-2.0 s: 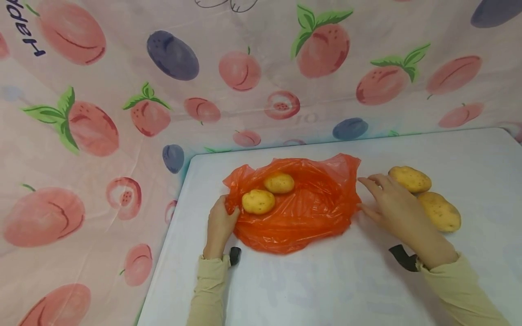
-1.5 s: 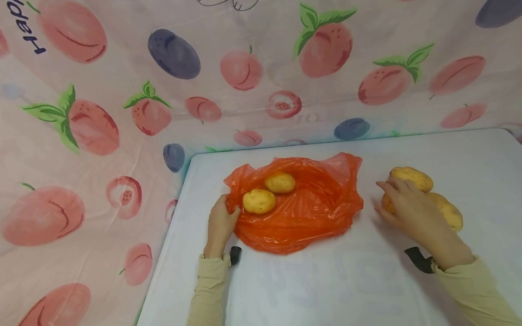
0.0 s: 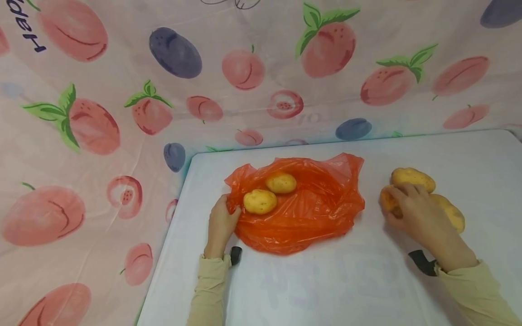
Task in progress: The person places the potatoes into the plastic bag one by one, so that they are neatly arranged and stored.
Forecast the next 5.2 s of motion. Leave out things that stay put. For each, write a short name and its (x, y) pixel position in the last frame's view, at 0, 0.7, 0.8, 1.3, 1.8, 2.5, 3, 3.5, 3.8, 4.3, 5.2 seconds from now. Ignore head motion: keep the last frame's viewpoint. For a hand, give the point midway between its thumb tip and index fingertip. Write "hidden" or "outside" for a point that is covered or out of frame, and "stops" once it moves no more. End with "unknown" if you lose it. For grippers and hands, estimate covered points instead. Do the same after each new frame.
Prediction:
yellow potato with dark speckles: (395, 201) (382, 188) (380, 185) (370, 180) (359, 173) (338, 174) (323, 176) (316, 182) (312, 186) (307, 191) (308, 194)
right hand: (388, 203) (376, 191) (375, 189) (365, 184) (357, 177) (335, 178) (320, 183) (313, 188) (311, 191) (306, 198) (305, 201)

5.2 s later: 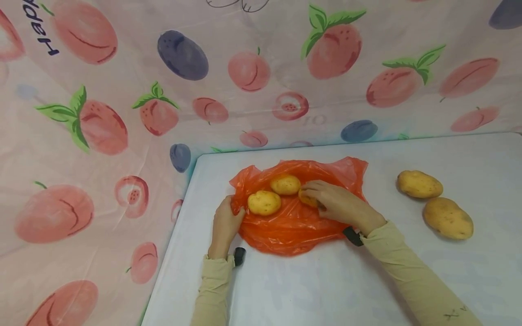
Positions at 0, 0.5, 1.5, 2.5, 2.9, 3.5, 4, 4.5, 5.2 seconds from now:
right hand: (310, 203) (310, 203) (327, 203) (355, 197) (368, 194) (379, 188) (386, 186) (395, 182) (403, 182)

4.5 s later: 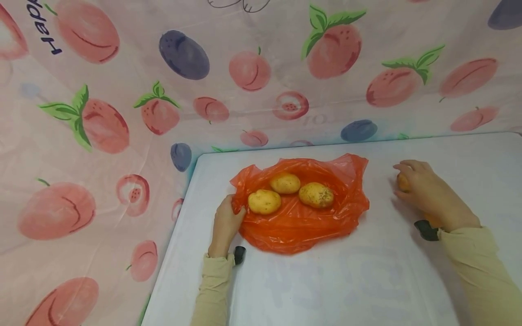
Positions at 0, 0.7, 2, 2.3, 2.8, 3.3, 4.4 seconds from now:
oblong yellow potato: (412, 183) (412, 181) (403, 174) (396, 169) (384, 164) (367, 164) (331, 171)
right hand: (394, 181) (402, 182) (393, 175) (387, 171) (375, 164) (360, 164) (324, 170)

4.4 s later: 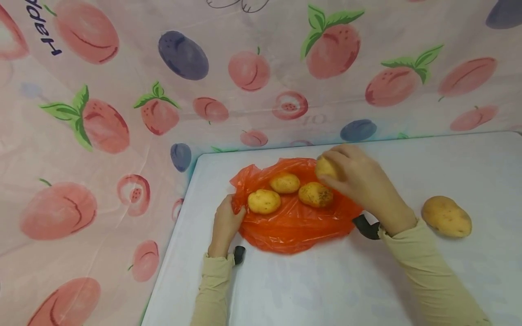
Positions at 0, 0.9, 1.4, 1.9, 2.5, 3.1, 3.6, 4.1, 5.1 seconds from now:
oblong yellow potato: (329, 170) (302, 186) (293, 197) (289, 206) (288, 214) (286, 219) stops
right hand: (323, 169) (294, 186) (286, 195) (282, 202) (281, 213) (276, 218) (278, 215) (296, 208) (337, 195)

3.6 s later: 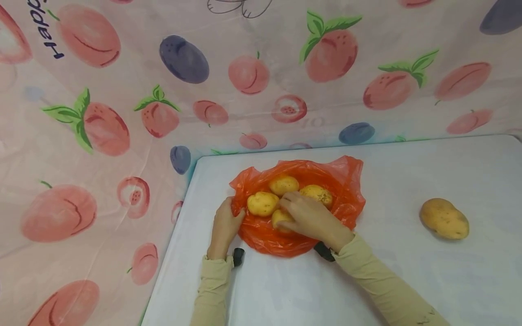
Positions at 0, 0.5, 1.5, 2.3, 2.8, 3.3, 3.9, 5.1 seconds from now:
large yellow-brown potato: (445, 219) (445, 219) (445, 219) (445, 219) (445, 219) (445, 219) (445, 219) (438, 210)
right hand: (278, 217) (295, 210) (336, 197) (370, 192) (393, 194) (407, 200) (419, 210) (428, 207)

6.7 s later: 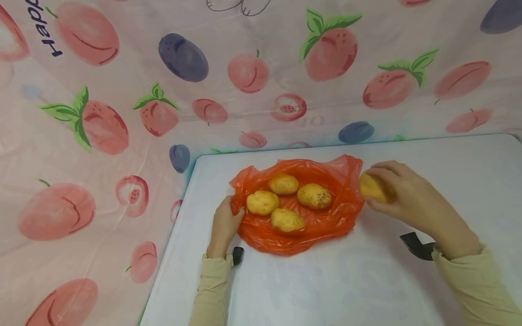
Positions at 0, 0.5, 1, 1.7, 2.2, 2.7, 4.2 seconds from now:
large yellow-brown potato: (378, 188) (360, 186) (338, 184) (319, 188) (313, 195) (313, 202) (323, 221)
right hand: (368, 189) (351, 186) (329, 184) (311, 188) (305, 197) (306, 206) (314, 224)

